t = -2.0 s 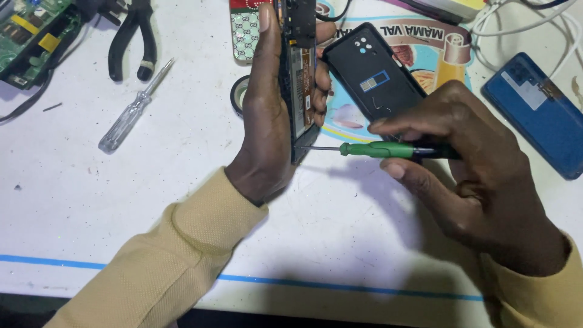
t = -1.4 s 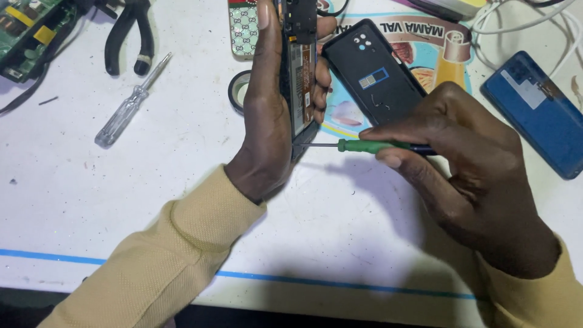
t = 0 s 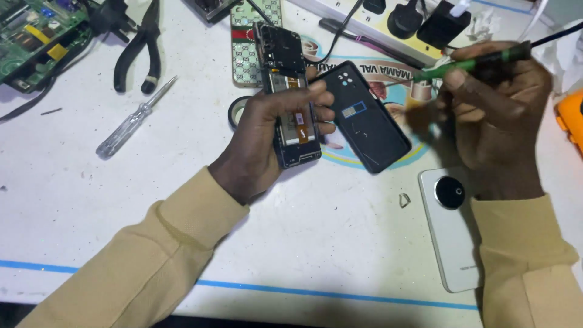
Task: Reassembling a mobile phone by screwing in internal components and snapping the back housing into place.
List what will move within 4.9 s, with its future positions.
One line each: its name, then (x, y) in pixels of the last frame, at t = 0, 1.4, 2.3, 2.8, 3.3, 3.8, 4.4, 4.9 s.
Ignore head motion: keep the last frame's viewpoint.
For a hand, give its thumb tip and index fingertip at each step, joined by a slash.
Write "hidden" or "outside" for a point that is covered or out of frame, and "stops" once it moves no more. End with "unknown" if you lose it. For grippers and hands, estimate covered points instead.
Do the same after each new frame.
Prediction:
opened black smartphone with exposed battery: (288, 96) (301, 105) (328, 124) (331, 125) (331, 123) (322, 120) (313, 117) (315, 117)
green-handled precision screwdriver: (451, 69) (433, 112) (451, 118) (442, 117) (443, 117) (447, 119) (440, 122) (439, 123)
left hand: (313, 96)/(323, 77) (328, 127)/(334, 87) (362, 147)/(373, 120) (365, 155)/(375, 127) (365, 146)/(374, 123) (361, 141)/(367, 112) (355, 134)/(361, 104) (349, 118)/(358, 102)
right hand: (448, 75)/(463, 62) (437, 96)/(444, 101) (472, 81)/(478, 102) (462, 81)/(466, 95) (465, 86)/(469, 94) (477, 88)/(478, 96) (464, 105)/(473, 105) (467, 103)/(471, 106)

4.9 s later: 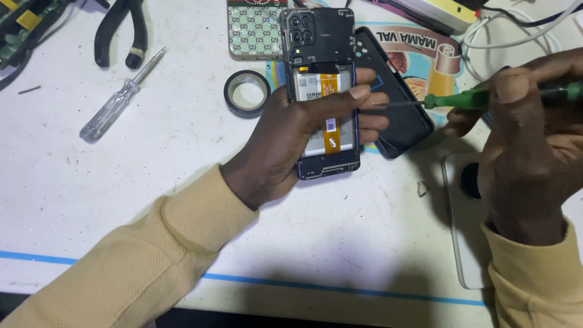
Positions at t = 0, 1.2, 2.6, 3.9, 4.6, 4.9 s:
opened black smartphone with exposed battery: (322, 94) (297, 51) (346, 116) (357, 133) (350, 133) (350, 133)
green-handled precision screwdriver: (472, 99) (538, 56) (499, 74) (473, 82) (466, 89) (466, 88)
left hand: (363, 94)/(373, 75) (283, 28)/(271, 25) (379, 121)/(386, 74) (374, 107)/(389, 67) (375, 104)/(379, 50) (375, 106)/(380, 49)
right hand: (512, 74)/(516, 78) (580, 43)/(565, 37) (527, 76)/(539, 68) (492, 76)/(511, 73) (478, 80)/(504, 84) (473, 80)/(498, 83)

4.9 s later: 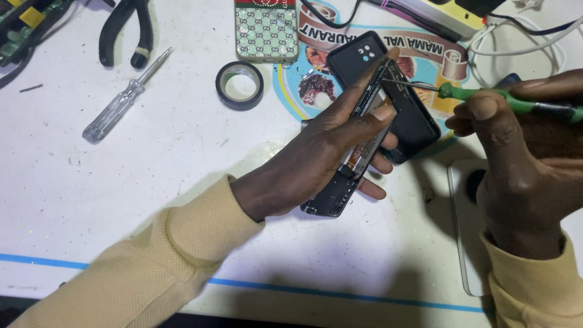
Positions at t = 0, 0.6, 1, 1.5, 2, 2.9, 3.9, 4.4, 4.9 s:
opened black smartphone with exposed battery: (360, 138) (361, 141) (360, 141) (358, 140) (359, 141) (363, 147) (360, 150) (351, 161) (350, 161)
green-handled precision screwdriver: (477, 96) (480, 96) (476, 93) (477, 91) (477, 92) (480, 97) (480, 99) (449, 118) (443, 121)
left hand: (389, 113)/(391, 54) (404, 152)/(399, 45) (401, 155)/(384, 43) (395, 146)/(384, 42) (396, 149)/(387, 44) (400, 159)/(398, 48) (396, 158)/(408, 64) (388, 115)/(392, 100) (388, 106)/(393, 101)
right hand: (485, 87)/(510, 91) (479, 93)/(503, 87) (479, 96)/(503, 79) (478, 102)/(502, 77) (482, 95)/(504, 78) (489, 108)/(492, 95) (504, 104)/(491, 81) (447, 118)/(438, 125) (455, 136)/(461, 113)

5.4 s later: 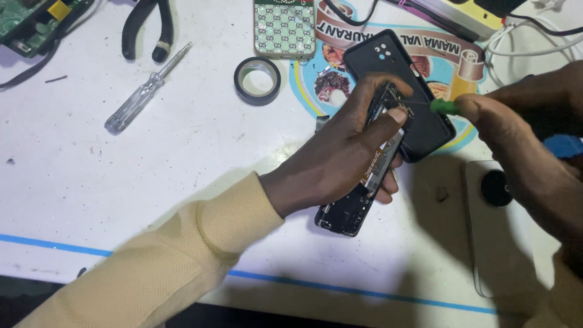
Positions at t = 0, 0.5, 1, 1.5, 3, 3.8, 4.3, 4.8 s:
opened black smartphone with exposed battery: (367, 159) (364, 156) (361, 158) (364, 159) (363, 152) (345, 123) (351, 119) (350, 119)
green-handled precision screwdriver: (459, 108) (455, 88) (461, 87) (461, 89) (501, 84) (488, 91) (484, 101) (481, 104)
left hand: (405, 111)/(412, 99) (401, 106)/(406, 95) (399, 129)/(402, 97) (394, 134)/(400, 98) (408, 136)/(401, 111) (386, 107)/(389, 86) (401, 118)/(403, 78) (397, 115)/(399, 73)
right hand: (466, 103)/(422, 116) (466, 79)/(472, 83) (482, 89)/(475, 70) (478, 87)/(472, 65) (516, 82)/(518, 68) (501, 88)/(498, 75) (503, 90)/(494, 91) (500, 93)/(492, 92)

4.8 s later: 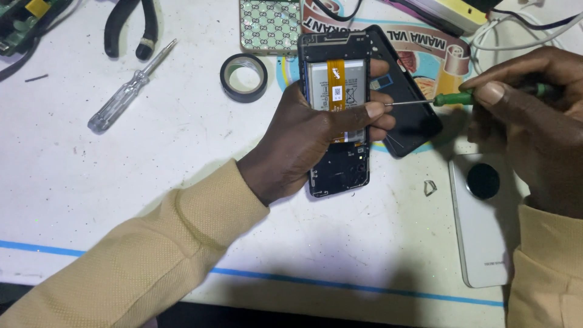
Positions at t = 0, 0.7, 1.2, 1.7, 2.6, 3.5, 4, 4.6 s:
opened black smartphone with exposed battery: (336, 114) (333, 112) (340, 118) (359, 148) stops
green-handled precision screwdriver: (465, 97) (464, 105) (484, 98) (489, 98) (476, 97) stops
left hand: (382, 109)/(384, 67) (380, 105)/(377, 66) (377, 115)/(379, 73) (400, 94)/(413, 72) (406, 111)/(416, 75) (406, 115)/(415, 72) stops
right hand: (482, 87)/(475, 85) (472, 107)/(482, 89) (501, 103)/(500, 86) (496, 107)/(509, 81) (480, 106)/(493, 84) (477, 116)/(486, 88) (478, 112)/(488, 86) (479, 111)/(487, 88)

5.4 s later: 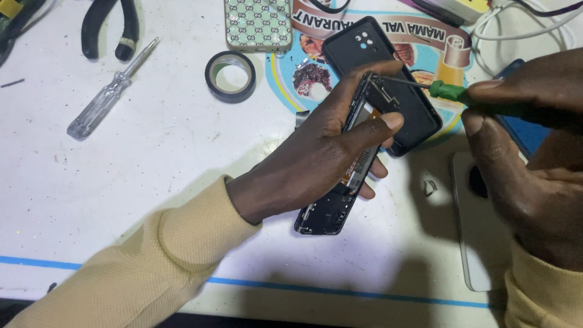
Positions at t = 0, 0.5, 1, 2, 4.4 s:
opened black smartphone with exposed battery: (349, 154) (353, 158) (351, 162) (336, 163) (334, 164)
green-handled precision screwdriver: (468, 97) (475, 98) (473, 92) (441, 77) (422, 69)
left hand: (398, 120)/(406, 71) (405, 150)/(405, 51) (380, 178)/(409, 78) (370, 127)/(388, 99) (377, 133)/(376, 104)
right hand: (478, 109)/(485, 86) (485, 109)/(491, 81) (486, 106)/(492, 77) (463, 69)/(453, 46) (422, 46)/(465, 76)

